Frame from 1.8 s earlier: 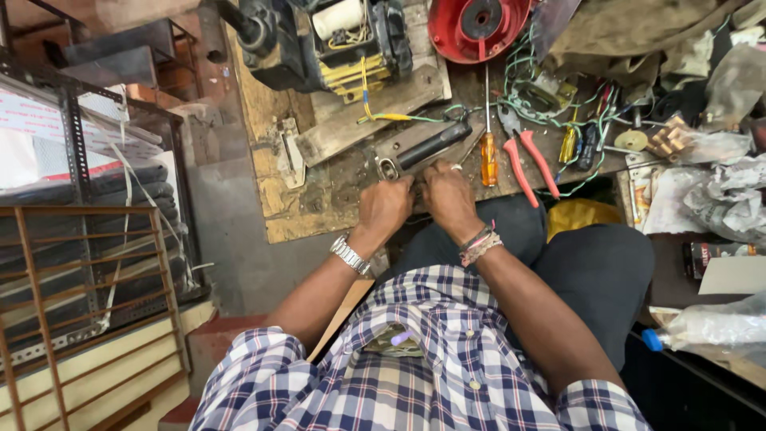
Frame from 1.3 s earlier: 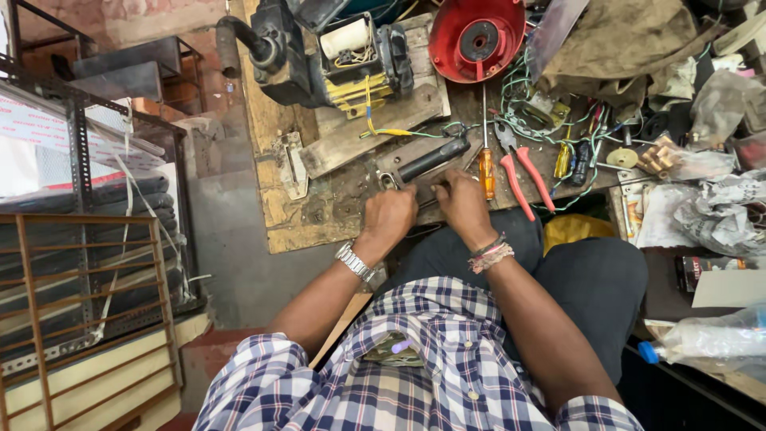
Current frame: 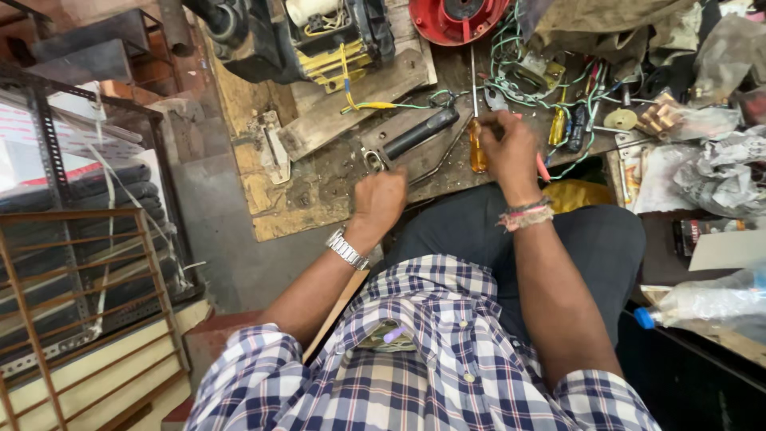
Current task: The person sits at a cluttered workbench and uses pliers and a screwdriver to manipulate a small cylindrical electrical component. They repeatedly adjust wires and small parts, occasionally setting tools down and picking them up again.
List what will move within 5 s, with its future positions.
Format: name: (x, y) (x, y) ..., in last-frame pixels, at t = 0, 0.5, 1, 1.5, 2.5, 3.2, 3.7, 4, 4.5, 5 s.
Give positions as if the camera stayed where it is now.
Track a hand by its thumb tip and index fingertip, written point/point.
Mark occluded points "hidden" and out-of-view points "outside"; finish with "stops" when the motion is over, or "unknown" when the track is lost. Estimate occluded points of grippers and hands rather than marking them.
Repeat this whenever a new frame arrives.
metal iron cover with black cylindrical handle: (416, 136) (420, 135) (417, 137) (426, 124) (420, 130) (399, 143) stops
flat wooden plank: (353, 108) (353, 108) (353, 108) (353, 108) (353, 108) (353, 103) (372, 96) stops
left hand: (396, 178)/(397, 178) (399, 179)/(403, 174) (407, 180)/(402, 174) (406, 137)/(412, 115) (408, 142)/(409, 124) (284, 169)/(264, 153) (288, 133)/(272, 114) (280, 159)/(273, 152) (316, 168)/(312, 152) (321, 176)/(327, 153)
right hand: (481, 128)/(482, 121) (461, 121)/(462, 111) (455, 126)/(456, 114) (475, 114)/(479, 107) (447, 132)/(447, 118) (509, 132)/(507, 118) (489, 141)/(487, 129) stops

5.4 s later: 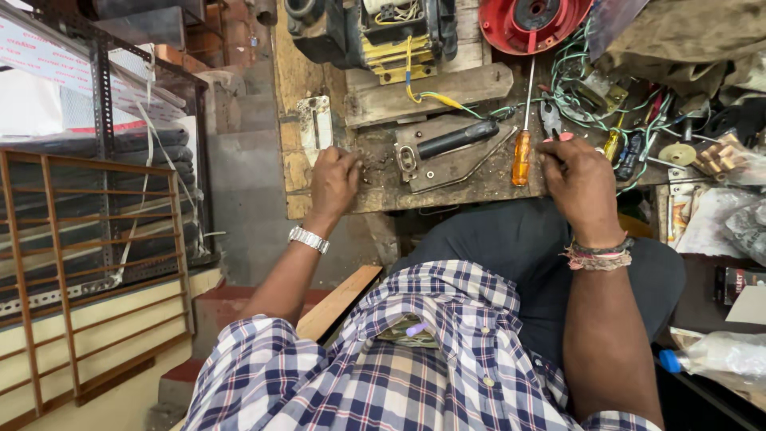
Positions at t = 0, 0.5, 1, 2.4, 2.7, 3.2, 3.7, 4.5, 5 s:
left hand: (356, 164)/(358, 153) (367, 161)/(375, 152) (421, 190)/(420, 183) (421, 127)/(423, 120) (422, 129)/(421, 122) (423, 130)/(422, 122) (417, 131)/(419, 127) (353, 151)/(352, 147) (394, 181)/(394, 173)
right hand: (544, 157)/(542, 145) (537, 161)/(538, 148) (445, 194)/(446, 180) (436, 181)/(433, 168) (436, 182)/(433, 168) (434, 181)/(433, 169) (435, 182)/(433, 168) (515, 125)/(520, 130) (488, 176)/(490, 161)

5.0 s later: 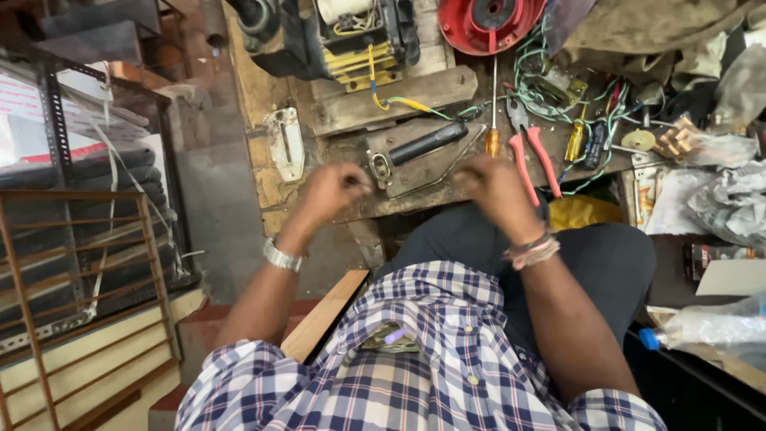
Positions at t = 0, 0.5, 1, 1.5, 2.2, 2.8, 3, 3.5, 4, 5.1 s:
metal iron cover with black cylindrical handle: (424, 146) (424, 146) (427, 144) (429, 143) (440, 137) (442, 141) (442, 138) (438, 139) (424, 145) (424, 145)
left hand: (367, 191)/(367, 183) (410, 180)/(405, 174) (404, 169)/(401, 159) (413, 172)/(413, 146) (434, 154)/(430, 127) (436, 157)/(436, 128) (433, 156)/(433, 130) (431, 153)/(436, 128) (323, 155)/(319, 148) (398, 203)/(397, 183)
right hand: (458, 178)/(460, 163) (477, 145)/(477, 137) (466, 142)/(465, 131) (462, 141)/(464, 131) (465, 142)/(463, 130) (464, 144)/(465, 130) (464, 144)/(468, 133) (466, 144)/(469, 133) (520, 143)/(521, 130) (408, 210)/(402, 196)

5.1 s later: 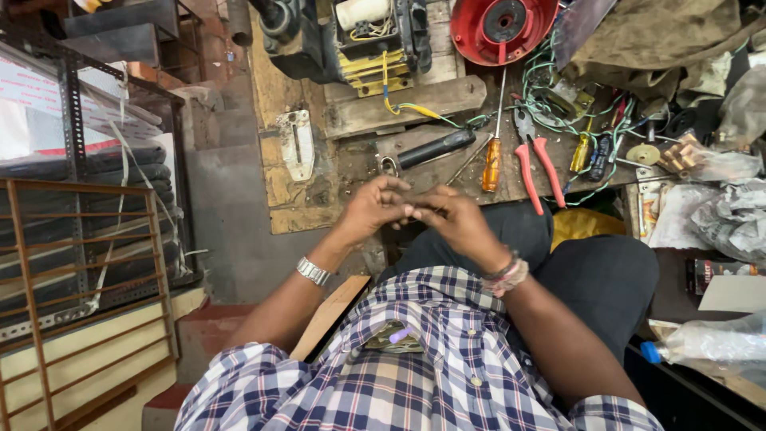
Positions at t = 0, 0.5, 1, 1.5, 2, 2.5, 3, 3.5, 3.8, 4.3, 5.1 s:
left hand: (407, 207)/(406, 188) (373, 180)/(369, 168) (341, 184)/(340, 177) (352, 192)/(351, 190) (349, 196)/(351, 190) (352, 199)/(350, 186) (372, 171)/(373, 167) (426, 131)/(425, 127) (451, 113)/(449, 111) (448, 115)/(448, 112) (452, 126)/(453, 112)
right hand: (417, 214)/(412, 200) (420, 196)/(422, 188) (421, 192)/(418, 184) (414, 188)/(412, 181) (413, 188)/(420, 182) (414, 187)/(423, 180) (413, 191)/(425, 179) (414, 188)/(417, 176) (415, 189)/(420, 176) (412, 184)/(423, 178) (466, 135)/(465, 119)

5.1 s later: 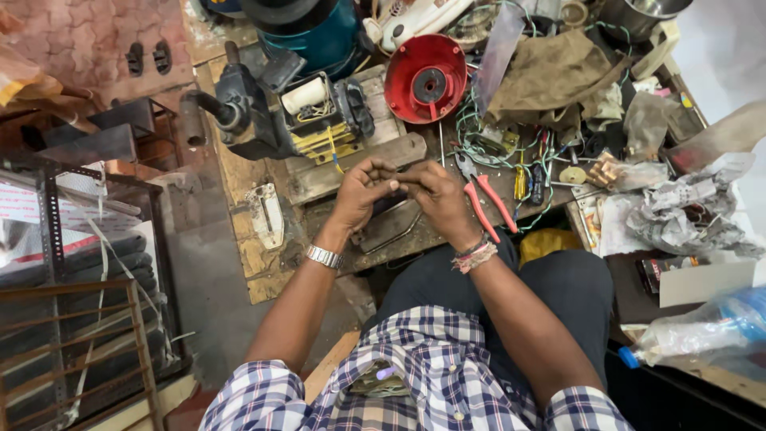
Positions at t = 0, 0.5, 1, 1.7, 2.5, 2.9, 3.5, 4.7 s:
right hand: (404, 189)/(400, 177) (427, 190)/(425, 181) stops

